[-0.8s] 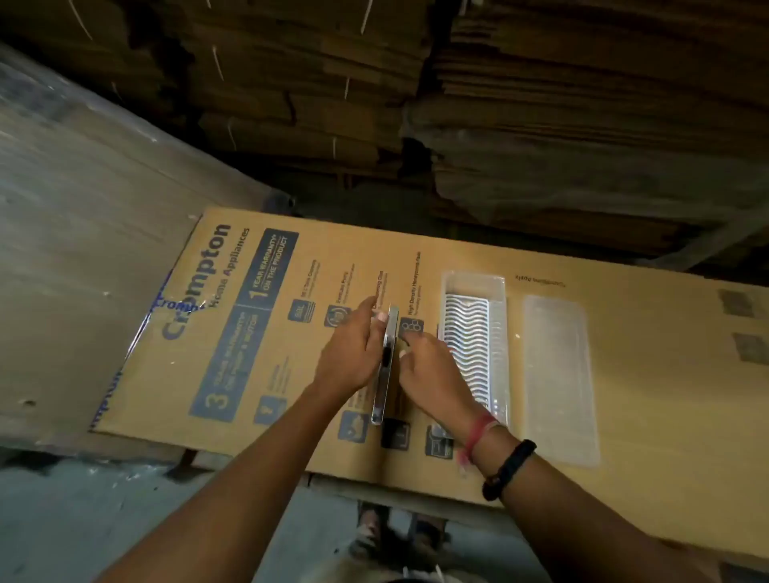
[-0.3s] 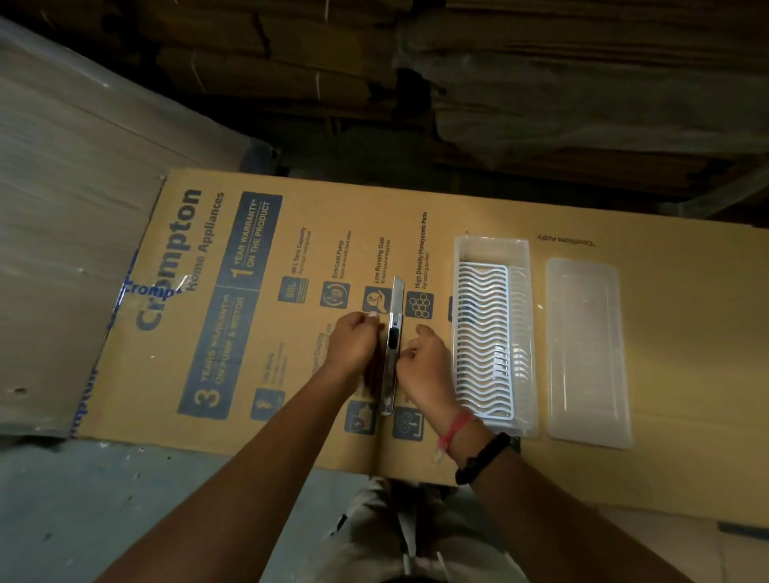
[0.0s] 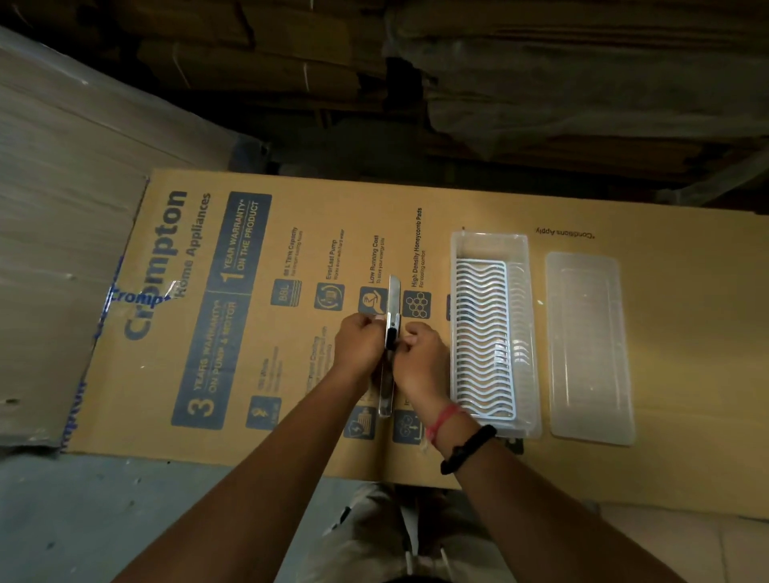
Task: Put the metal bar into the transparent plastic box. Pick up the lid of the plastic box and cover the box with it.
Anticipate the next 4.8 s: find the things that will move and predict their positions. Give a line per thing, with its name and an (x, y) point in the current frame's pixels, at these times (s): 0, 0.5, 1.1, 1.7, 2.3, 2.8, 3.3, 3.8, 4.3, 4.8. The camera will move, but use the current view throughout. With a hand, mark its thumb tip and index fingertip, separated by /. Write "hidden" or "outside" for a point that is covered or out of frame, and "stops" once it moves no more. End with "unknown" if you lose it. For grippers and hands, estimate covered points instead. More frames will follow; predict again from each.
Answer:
slim metal bar with black slider: (389, 345) (392, 346) (403, 317) (439, 307) (479, 330) (492, 347) (485, 331) (478, 329) stops
left hand: (382, 320)/(391, 327) (383, 325)/(391, 331) (395, 286)/(402, 294) (435, 260)/(440, 267) (476, 306)/(481, 282) (491, 327)/(499, 318) (484, 318)/(495, 307) (470, 305)/(473, 285) (516, 307)/(517, 283) (571, 332)/(567, 299)
right hand: (405, 342)/(401, 334) (395, 332)/(395, 331) (403, 305)/(403, 296) (443, 319)/(445, 315) (487, 359)/(488, 331) (497, 371)/(503, 352) (493, 346)/(487, 347) (489, 333)/(481, 336) (541, 316)/(552, 307) (548, 361)/(603, 328)

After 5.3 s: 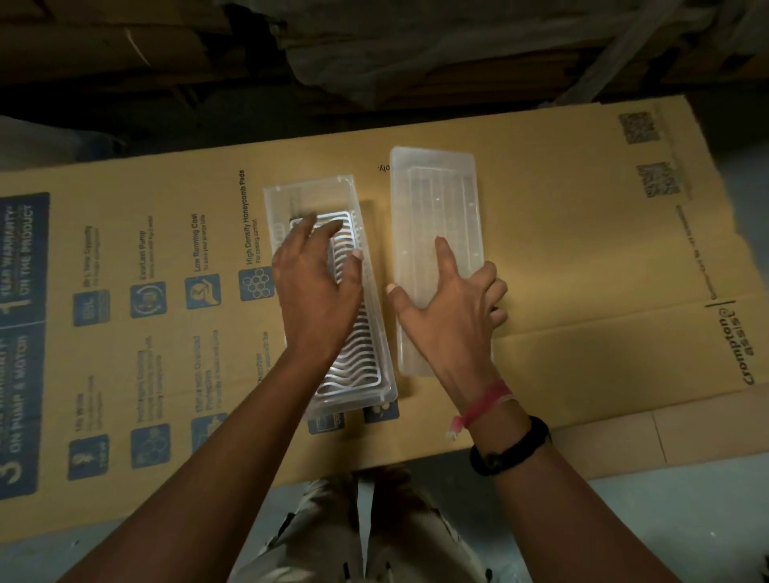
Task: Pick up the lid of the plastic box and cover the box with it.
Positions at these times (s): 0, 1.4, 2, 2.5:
translucent rectangular plastic lid: (441, 260) (326, 293) (327, 291) (335, 285)
left hand: (354, 250)/(339, 224) (275, 279)/(281, 322) (270, 258)/(278, 295) (253, 171)/(266, 201)
right hand: (395, 284)/(445, 237) (357, 329)/(384, 320) (377, 293)/(391, 334) (350, 170)/(364, 191)

